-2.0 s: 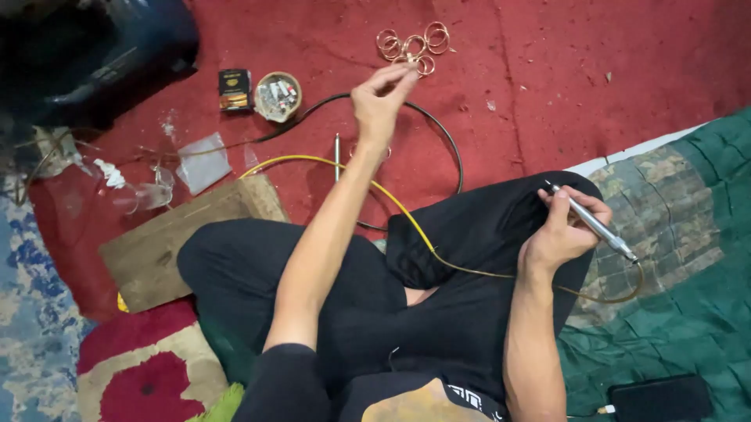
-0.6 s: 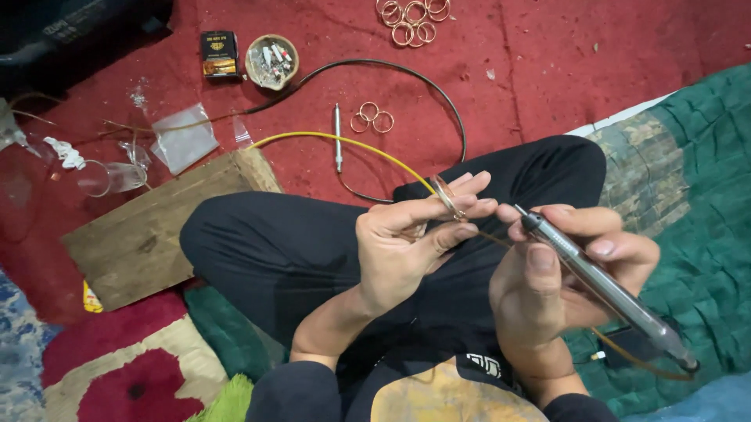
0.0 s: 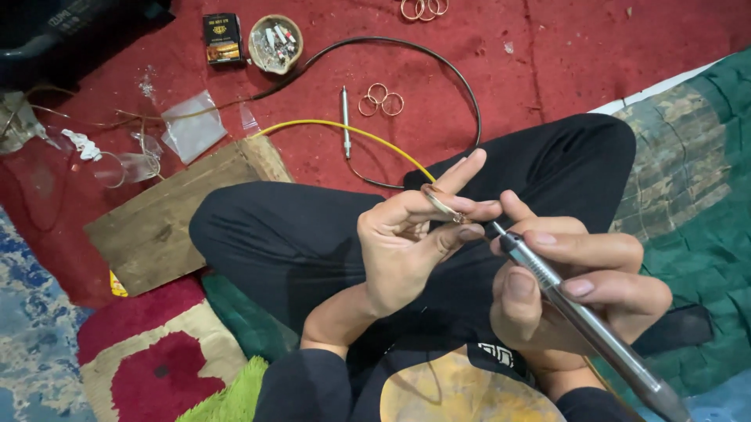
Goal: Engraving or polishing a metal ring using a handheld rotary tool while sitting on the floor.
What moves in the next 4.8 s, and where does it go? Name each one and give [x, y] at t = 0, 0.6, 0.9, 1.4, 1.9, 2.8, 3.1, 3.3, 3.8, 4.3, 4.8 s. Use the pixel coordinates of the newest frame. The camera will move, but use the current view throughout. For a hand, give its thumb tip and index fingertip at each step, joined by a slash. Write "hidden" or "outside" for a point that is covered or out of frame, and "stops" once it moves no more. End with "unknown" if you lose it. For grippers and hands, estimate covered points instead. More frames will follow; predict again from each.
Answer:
silver rotary tool with yellow hose: [583, 319] [556, 324] [546, 324] [541, 319] [536, 313] stops
left hand: [475, 233]/[473, 213] [476, 232]/[468, 215] [482, 228]/[475, 215] [477, 225]/[465, 213] [464, 226]/[462, 210] stops
right hand: [522, 278]/[589, 288] [501, 289]/[563, 302] [492, 290]/[551, 307] [486, 284]/[537, 298] [484, 278]/[532, 292] stops

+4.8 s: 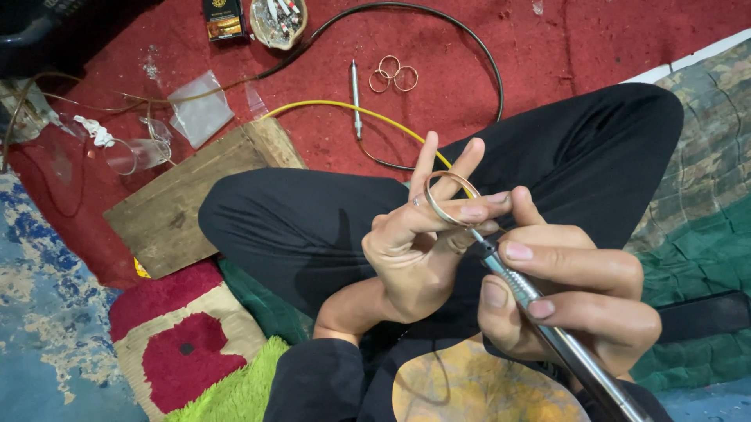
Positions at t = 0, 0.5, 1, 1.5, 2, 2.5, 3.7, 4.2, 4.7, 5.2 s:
gold metal ring: [453, 198] [454, 194] [456, 193] [450, 195] [449, 195] [449, 195] [467, 179] [459, 188] stops
silver rotary tool with yellow hose: [557, 332] [557, 324] [560, 318] [555, 318] [554, 317] [553, 314] [593, 303] [561, 309] [557, 306] [553, 303]
left hand: [477, 229]/[479, 213] [477, 224]/[479, 208] [484, 226]/[480, 204] [482, 225]/[476, 210] [480, 224]/[477, 205] [478, 223]/[475, 207] [493, 214]/[489, 195] [484, 220]/[492, 209] [486, 216]/[488, 207] [478, 213]/[490, 211]
right hand: [497, 291]/[551, 309] [495, 285]/[553, 303] [499, 280]/[557, 298] [496, 277]/[551, 296] [497, 278]/[550, 295] [496, 277]/[551, 296] [527, 273]/[598, 276] [496, 269]/[561, 287] [494, 267]/[553, 285] [493, 265]/[554, 285]

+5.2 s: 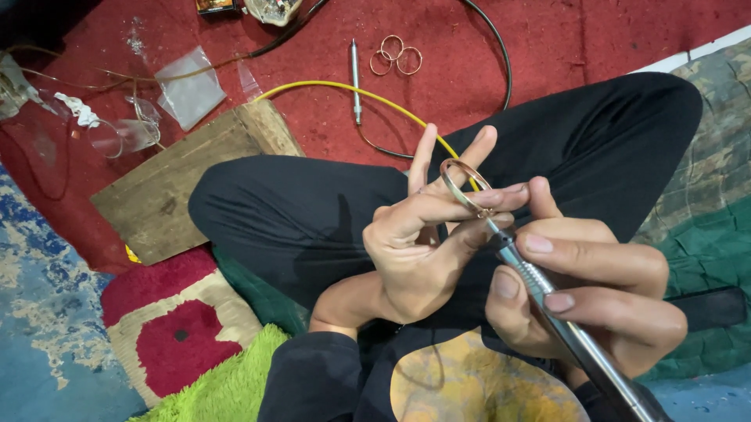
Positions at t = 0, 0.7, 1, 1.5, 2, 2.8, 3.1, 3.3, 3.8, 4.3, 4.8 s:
gold metal ring: [467, 188] [476, 180] [477, 176] [477, 177] [476, 179] [470, 180] [466, 182] [464, 181] [464, 180] [466, 176] [469, 174]
silver rotary tool with yellow hose: [574, 324] [578, 321] [578, 319] [575, 318] [578, 317] [573, 316] [571, 316] [567, 315] [565, 313] [567, 310] [583, 308]
left hand: [493, 220]/[505, 218] [494, 214]/[498, 221] [490, 218]/[491, 219] [493, 213]/[493, 220] [495, 216]/[487, 216] [494, 214]/[483, 215] [496, 211]/[507, 209] [494, 210]/[506, 212] [495, 213]/[505, 208] [498, 211]/[498, 211] [495, 210]/[491, 193]
right hand: [507, 277]/[574, 303] [510, 275]/[577, 300] [512, 272]/[577, 297] [509, 269]/[573, 297] [514, 269]/[578, 293] [508, 273]/[567, 293] [506, 270]/[567, 292] [502, 268]/[569, 293] [501, 272]/[562, 291] [503, 267]/[567, 286] [519, 270]/[587, 279]

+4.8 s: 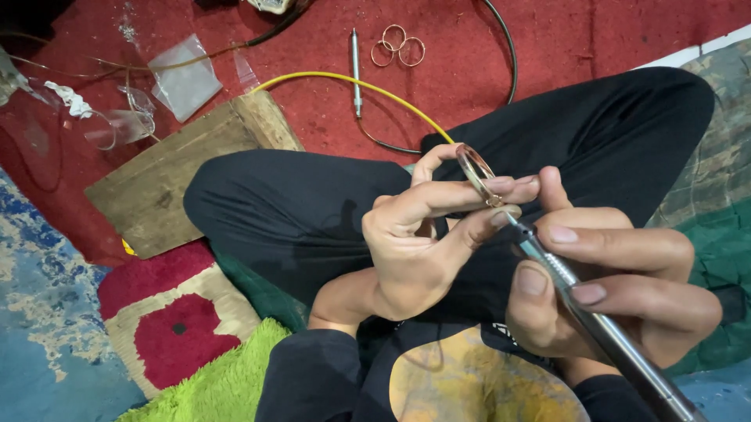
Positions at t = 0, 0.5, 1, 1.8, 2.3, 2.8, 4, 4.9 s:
silver rotary tool with yellow hose: [598, 320] [590, 315] [586, 314] [587, 309] [586, 318] stops
left hand: [506, 213]/[501, 196] [508, 213]/[507, 207] [507, 216]/[497, 204] [505, 213]/[487, 205] [507, 216]/[491, 209] [503, 218]/[503, 207] [506, 214]/[511, 198] [508, 214]/[507, 194]
right hand: [530, 278]/[602, 289] [525, 275]/[588, 288] [521, 273]/[586, 290] [521, 266]/[578, 286] [518, 272]/[580, 293] [515, 272]/[575, 296] [519, 270]/[580, 296] [521, 273]/[581, 288]

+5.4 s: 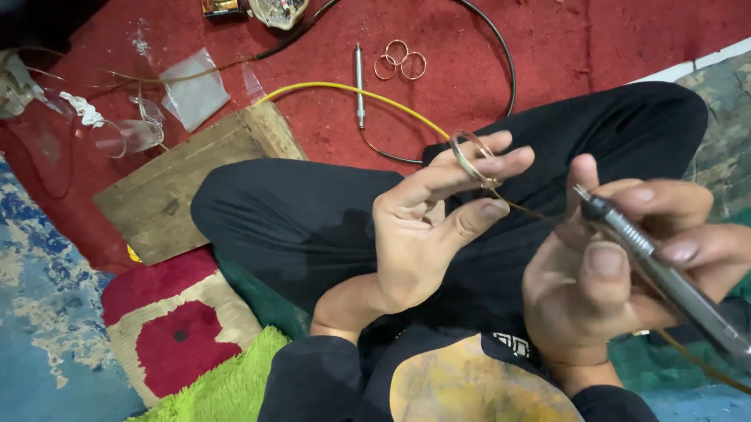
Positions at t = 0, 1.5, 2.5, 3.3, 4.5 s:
gold metal ring: [475, 161] [471, 175] [448, 180] [457, 176] [447, 178]
silver rotary tool with yellow hose: [664, 275] [571, 256] [680, 231] [598, 343] [571, 331]
left hand: [503, 207]/[508, 169] [498, 211]/[509, 188] [487, 207]/[483, 195] [490, 214]/[488, 190] [481, 209]/[485, 191]
right hand: [614, 240]/[674, 253] [533, 219]/[540, 230] [596, 208]/[670, 199] [506, 279]/[601, 302] [486, 267]/[566, 285]

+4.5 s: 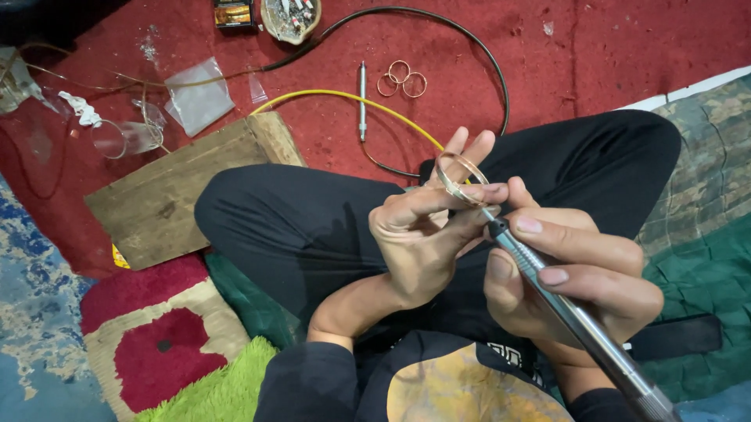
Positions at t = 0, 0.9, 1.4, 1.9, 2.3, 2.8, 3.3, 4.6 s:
gold metal ring: [462, 179] [467, 174] [472, 183] [495, 192] [470, 185] [465, 174] stops
silver rotary tool with yellow hose: [577, 316] [634, 302] [545, 249] [553, 268] [572, 269] [682, 239] [630, 274] [566, 305]
left hand: [492, 209]/[497, 191] [492, 211]/[492, 189] [477, 216]/[483, 181] [516, 226]/[520, 186] [495, 215]/[494, 192] [494, 211]/[478, 165] [491, 213]/[476, 181] [482, 200]/[487, 184]
right hand: [498, 260]/[573, 275] [567, 244]/[633, 262] [494, 222]/[512, 229] [529, 250]/[526, 248] [551, 225]/[563, 240] [686, 237]/[651, 172] [554, 228]/[626, 242] [503, 256]/[575, 270]

